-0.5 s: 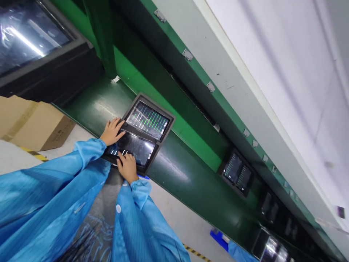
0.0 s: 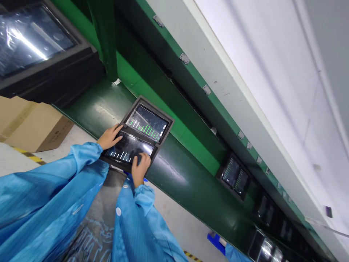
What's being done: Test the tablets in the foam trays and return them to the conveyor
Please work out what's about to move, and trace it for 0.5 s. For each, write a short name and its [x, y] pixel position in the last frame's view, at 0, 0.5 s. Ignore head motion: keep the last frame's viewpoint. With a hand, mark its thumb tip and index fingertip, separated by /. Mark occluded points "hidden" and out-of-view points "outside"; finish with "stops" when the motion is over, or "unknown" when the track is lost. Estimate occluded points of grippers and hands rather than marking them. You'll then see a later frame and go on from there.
black foam tray with two tablets: [139, 137] [145, 145]
left hand: [121, 136]/[121, 126] [127, 136]/[128, 130]

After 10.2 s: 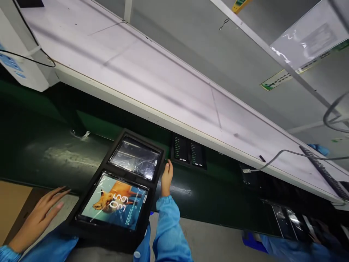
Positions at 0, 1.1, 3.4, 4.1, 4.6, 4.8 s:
black foam tray with two tablets: [123, 182] [121, 183] [127, 177] [133, 172] stops
left hand: [61, 206]/[73, 192] [89, 191]/[93, 180] [137, 233]/[142, 241] [107, 177]/[105, 166] [107, 177]/[104, 165] [106, 185]/[102, 171]
right hand: [168, 162]/[166, 159] [130, 142]/[133, 137] [148, 154]/[144, 158] [151, 135]/[150, 136] [151, 129]/[149, 134] [153, 132]/[152, 137]

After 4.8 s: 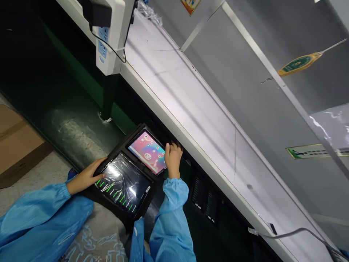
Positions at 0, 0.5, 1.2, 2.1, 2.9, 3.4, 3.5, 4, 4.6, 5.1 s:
left hand: [106, 172]/[107, 157] [104, 171]/[107, 158] [103, 170]/[107, 159] [119, 219]/[127, 208] [120, 151]/[122, 143] [139, 137]/[141, 135] [140, 139]/[142, 136] [142, 143]/[144, 139] [143, 144]/[145, 133] [138, 137]/[142, 133]
right hand: [168, 144]/[164, 148] [169, 152]/[164, 153] [137, 155]/[136, 149] [154, 182]/[159, 178] [161, 164]/[168, 161] [159, 164]/[168, 160] [159, 163]/[168, 160] [161, 164]/[168, 160] [159, 164]/[167, 160] [164, 167]/[162, 167]

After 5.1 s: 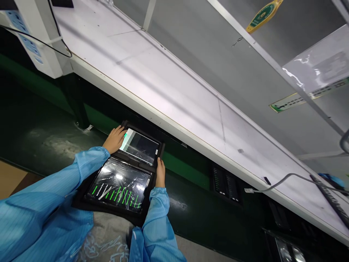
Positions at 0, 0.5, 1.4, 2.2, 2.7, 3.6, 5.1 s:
black foam tray with two tablets: [127, 167] [127, 168] [130, 167] hidden hidden [197, 165] [197, 165]
left hand: [123, 136]/[127, 131] [124, 137]/[125, 129] [98, 164]/[102, 157] [113, 154]/[117, 146] [120, 137]/[122, 134] [134, 128]/[133, 128] [128, 141]/[130, 136]
right hand: [159, 157]/[157, 157] [158, 158]/[156, 159] [152, 179]/[151, 178] unknown

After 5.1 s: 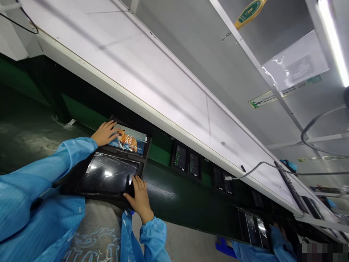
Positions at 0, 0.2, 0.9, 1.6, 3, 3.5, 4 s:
left hand: [117, 135]/[119, 130] [119, 149]/[124, 146] [99, 154]/[104, 150] [108, 157]/[109, 154] [109, 156]/[109, 156] [103, 158]/[108, 155] [110, 186]/[118, 180]
right hand: [127, 194]/[131, 176] [130, 184]/[132, 174] [109, 175]/[108, 166] [126, 159]/[124, 154] [140, 144]/[140, 139] [134, 151]/[131, 148] [127, 153]/[125, 150]

